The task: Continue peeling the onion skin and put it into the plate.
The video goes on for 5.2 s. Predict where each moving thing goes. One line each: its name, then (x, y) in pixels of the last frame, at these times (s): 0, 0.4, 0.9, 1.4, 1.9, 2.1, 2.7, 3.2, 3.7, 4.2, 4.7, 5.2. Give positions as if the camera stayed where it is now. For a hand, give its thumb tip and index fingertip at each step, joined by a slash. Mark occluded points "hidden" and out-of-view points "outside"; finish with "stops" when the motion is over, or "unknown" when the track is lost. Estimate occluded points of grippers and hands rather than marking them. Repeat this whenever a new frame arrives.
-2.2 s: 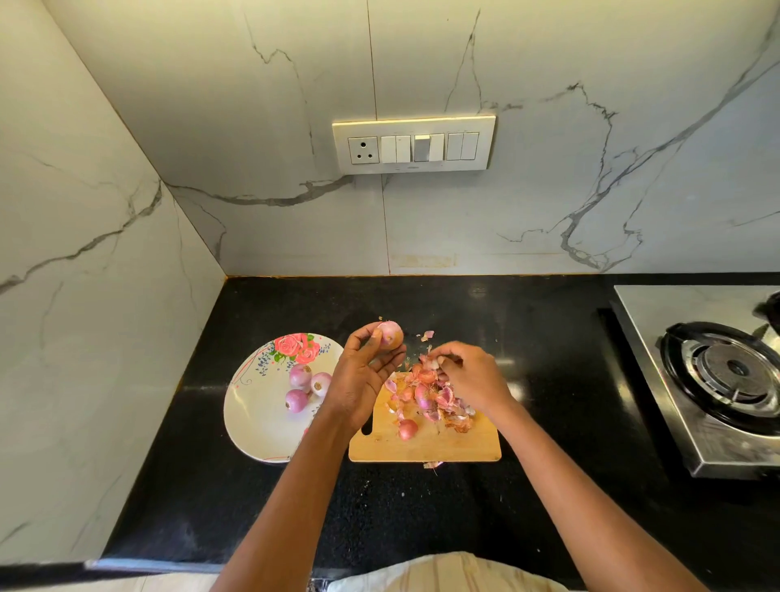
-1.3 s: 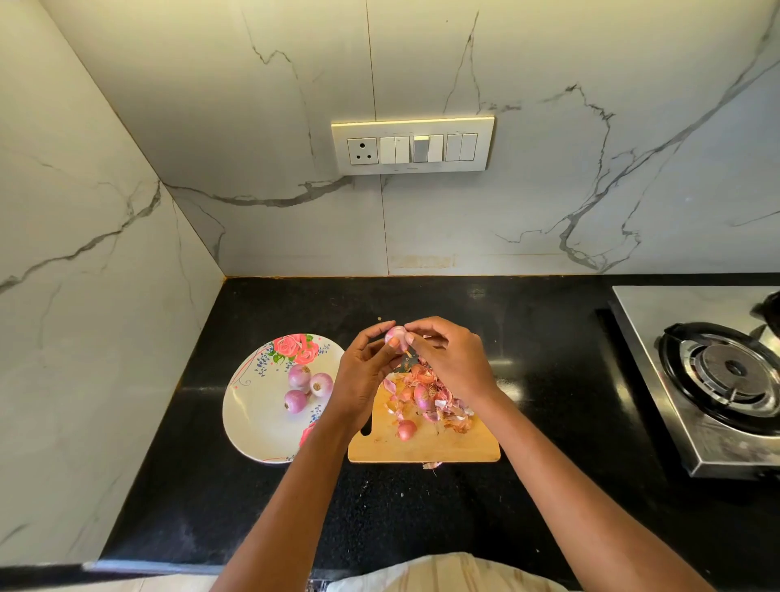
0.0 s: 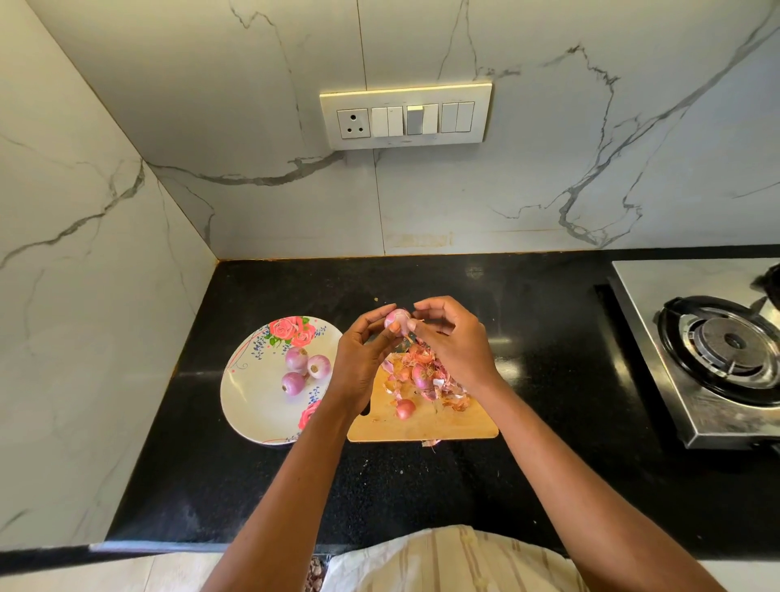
left hand: (401, 325)/(396, 307) (402, 325)/(399, 308) (382, 321)/(382, 305) (392, 319)/(394, 302) (396, 321)/(396, 303) (397, 322)/(397, 305) (398, 322)/(394, 305) (395, 326)/(392, 310) (404, 331)/(400, 315) stops
right hand: (410, 323)/(416, 308) (411, 323)/(422, 312) (426, 328)/(421, 330) (410, 319)/(410, 311) (409, 324)/(411, 316) (415, 322)/(416, 317) (415, 318)/(424, 306) (447, 327)/(434, 330) (411, 330)/(410, 318) (414, 334)/(412, 323) (416, 328)/(412, 320) (404, 331)/(417, 320)

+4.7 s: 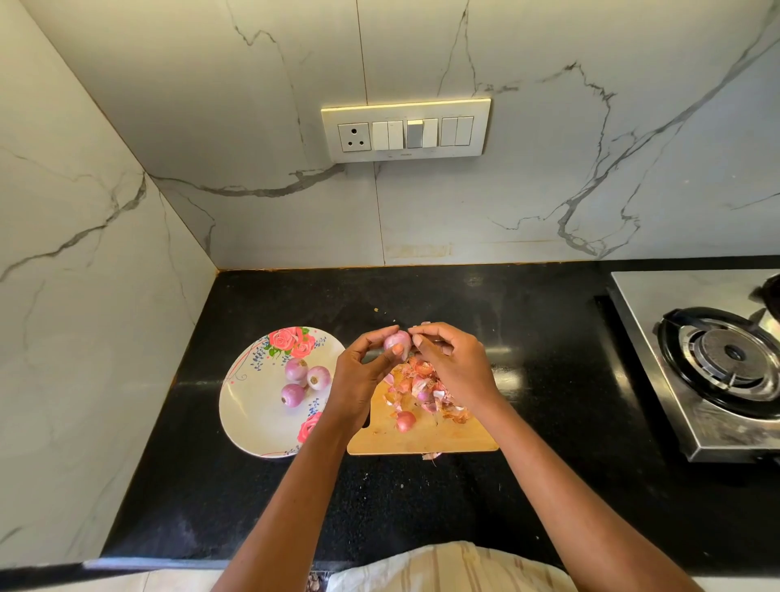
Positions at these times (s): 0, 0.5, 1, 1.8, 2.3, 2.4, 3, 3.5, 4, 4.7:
left hand: (401, 346)/(397, 329) (402, 344)/(397, 329) (404, 349)/(404, 332) (388, 338)/(388, 326) (396, 337)/(387, 323) (396, 338)/(387, 325) (398, 343)/(391, 329) (403, 345)/(396, 333) (393, 340)/(391, 327) (392, 331)/(388, 319)

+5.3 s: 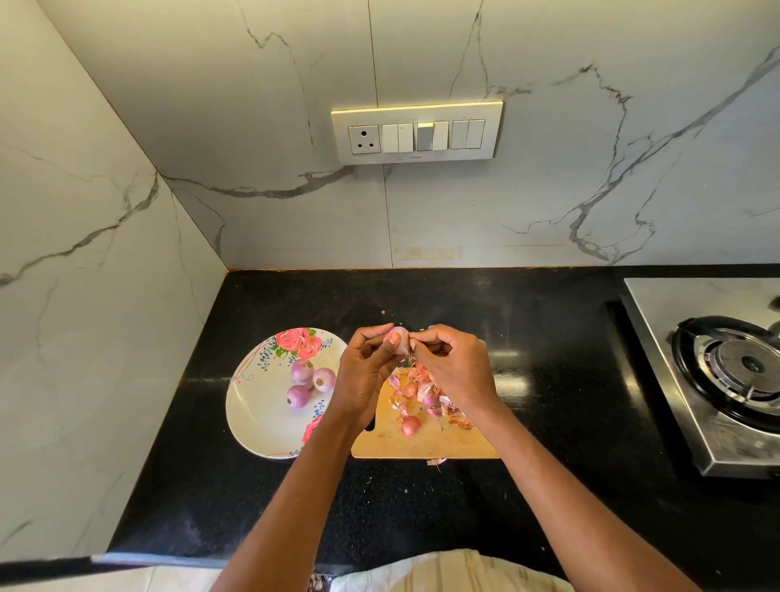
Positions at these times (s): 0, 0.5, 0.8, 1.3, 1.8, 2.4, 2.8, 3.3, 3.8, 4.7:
small pink onion: (397, 341) (399, 342) (402, 346) (401, 345) (402, 345) (406, 352) (405, 352) (391, 358) (397, 349) (406, 351)
left hand: (396, 341)/(394, 328) (399, 341)/(396, 327) (400, 343)/(397, 330) (396, 342)/(395, 330) (408, 342)/(399, 327) (405, 351)/(404, 336) (413, 349)/(404, 336) (389, 355)/(394, 348) (391, 341)/(399, 345) (409, 344)/(413, 338)
right hand: (412, 343)/(411, 335) (413, 344)/(414, 339) (413, 344)/(417, 340) (422, 340)/(421, 338) (412, 344)/(418, 339) (416, 347)/(416, 333) (422, 349)/(413, 333) (448, 345)/(428, 346) (415, 359)/(414, 339) (422, 347)/(417, 335)

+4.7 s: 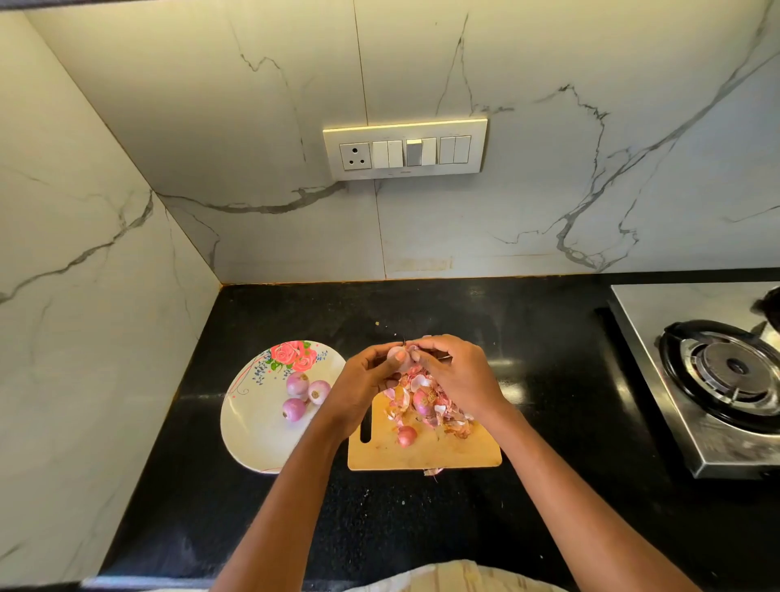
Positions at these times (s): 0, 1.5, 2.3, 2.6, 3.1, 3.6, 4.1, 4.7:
left hand: (402, 352)/(406, 346) (390, 353)/(392, 350) (393, 351)/(397, 356) (395, 351)/(402, 354) (396, 353)/(403, 350) (395, 350)/(407, 352) (386, 350)/(406, 357) (389, 346)/(397, 347)
right hand: (415, 354)/(410, 343) (413, 367)/(411, 353) (414, 364)/(413, 353) (419, 357)/(419, 349) (427, 354)/(420, 347) (412, 360)/(409, 346) (431, 354)/(423, 348) (405, 354)/(406, 341)

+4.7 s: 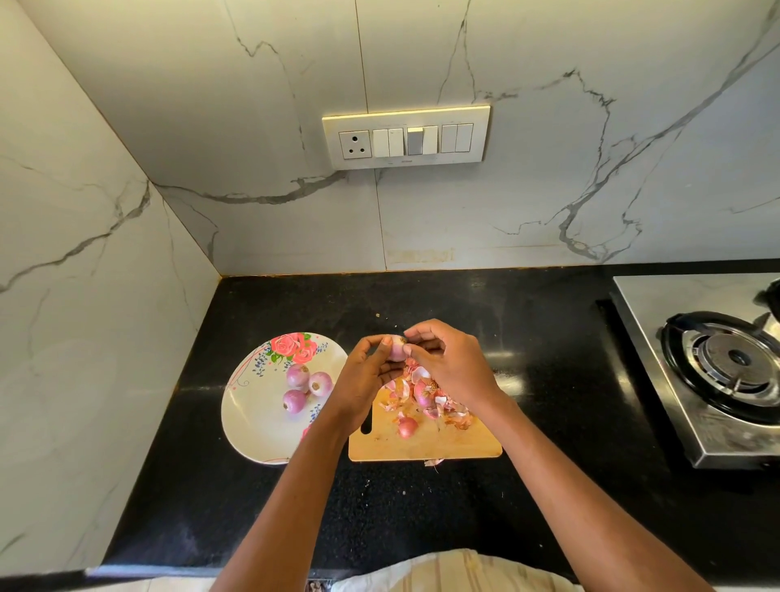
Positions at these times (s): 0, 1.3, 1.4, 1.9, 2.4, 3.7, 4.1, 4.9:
small pink onion: (396, 348) (394, 352) (392, 352) (396, 371) (351, 393) (315, 408) stops
small purple onion with brown skin: (423, 394) (423, 394) (423, 394) (423, 394) (423, 394) (423, 394) (406, 396) (415, 381)
left hand: (390, 339)/(397, 340) (387, 349)/(393, 339) (386, 349)/(392, 340) (388, 366)/(394, 362) (310, 393)/(320, 393) (292, 425)/(298, 424) (366, 398)/(371, 398) (404, 384)/(415, 385)
right hand: (406, 347)/(407, 334) (433, 349)/(417, 347) (435, 351)/(418, 348) (394, 387)/(394, 353) (342, 407)/(348, 385) (338, 385)/(339, 390) (404, 402)/(406, 380) (408, 385)/(410, 367)

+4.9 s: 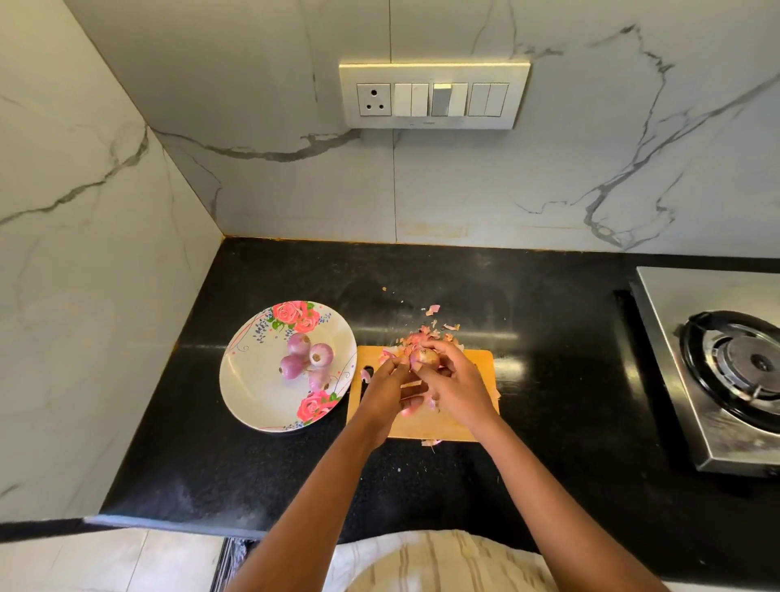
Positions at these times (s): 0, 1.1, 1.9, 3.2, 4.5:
small purple onion with brown skin: (423, 360) (420, 349) (413, 350) (410, 318) (406, 322)
left hand: (411, 361)/(422, 362) (417, 346)/(419, 335) (402, 344)/(411, 332) (403, 308)/(411, 305) (397, 303)/(409, 306)
right hand: (414, 363)/(418, 344) (428, 341)/(428, 339) (438, 365)/(432, 357) (429, 319)/(427, 305) (418, 324)/(417, 307)

